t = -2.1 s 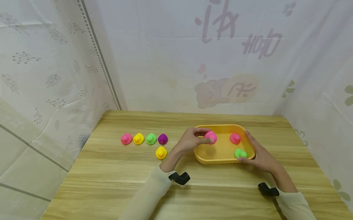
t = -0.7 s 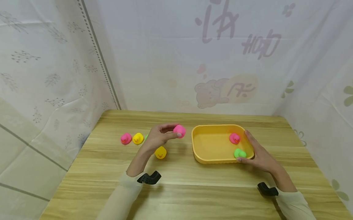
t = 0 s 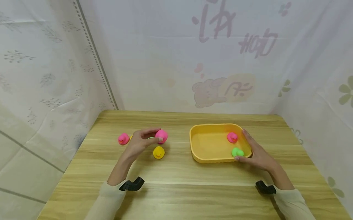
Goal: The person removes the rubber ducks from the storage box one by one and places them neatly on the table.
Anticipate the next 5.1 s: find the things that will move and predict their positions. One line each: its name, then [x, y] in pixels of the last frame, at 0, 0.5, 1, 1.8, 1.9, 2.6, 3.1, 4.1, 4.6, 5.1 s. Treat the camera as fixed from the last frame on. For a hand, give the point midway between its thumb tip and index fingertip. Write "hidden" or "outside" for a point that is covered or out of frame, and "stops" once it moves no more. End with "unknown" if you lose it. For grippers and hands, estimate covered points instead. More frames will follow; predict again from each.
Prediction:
pink rubber duck: [162, 136] [153, 142] [147, 148] [146, 151] stops
left hand: [157, 135] [148, 140] [142, 146] [140, 151] [140, 151] [139, 145] [142, 139] [171, 133] [186, 132] [200, 133]

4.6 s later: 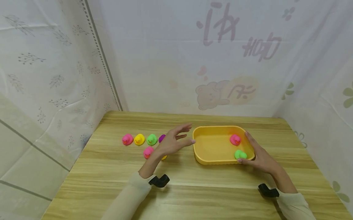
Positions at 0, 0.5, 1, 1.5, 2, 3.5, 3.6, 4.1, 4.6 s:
green rubber duck: [240, 155] [240, 155] [240, 155] [240, 155] [240, 155] [240, 154] [239, 154] [236, 151] [233, 148]
left hand: [189, 133] [203, 134] [217, 137] [227, 142] [235, 149] [238, 156] [238, 156] [236, 152] [233, 148]

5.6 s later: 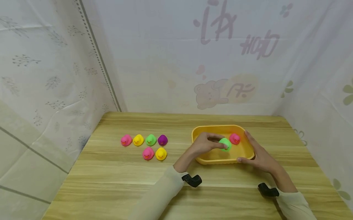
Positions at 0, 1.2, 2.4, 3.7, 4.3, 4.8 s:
green rubber duck: [225, 144] [207, 140] [172, 136] [142, 145] [136, 151] [135, 153]
left hand: [223, 144] [204, 140] [167, 136] [135, 144] [129, 149] [129, 151]

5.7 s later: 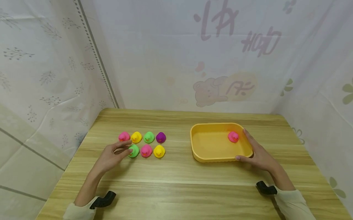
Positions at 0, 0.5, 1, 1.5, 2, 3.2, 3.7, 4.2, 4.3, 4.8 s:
left hand: [127, 146] [135, 137] [153, 133] [169, 131] [188, 130] [221, 135] [229, 137] [232, 136] stops

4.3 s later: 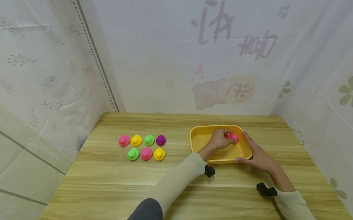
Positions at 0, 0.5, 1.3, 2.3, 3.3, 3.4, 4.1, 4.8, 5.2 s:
pink rubber duck: [233, 139] [233, 139] [230, 141] [226, 140] [214, 140] [212, 140] [199, 140] [181, 139] [174, 138]
left hand: [231, 138] [232, 139] [230, 141] [225, 140] [212, 141] [211, 140] [196, 140] [176, 138] [168, 138]

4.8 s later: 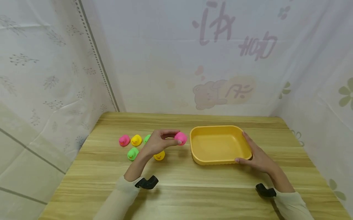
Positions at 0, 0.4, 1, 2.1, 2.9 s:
pink rubber duck: [181, 139] [174, 138] [157, 140] [131, 143] hidden
left hand: [176, 137] [169, 137] [152, 140] [125, 143] unknown

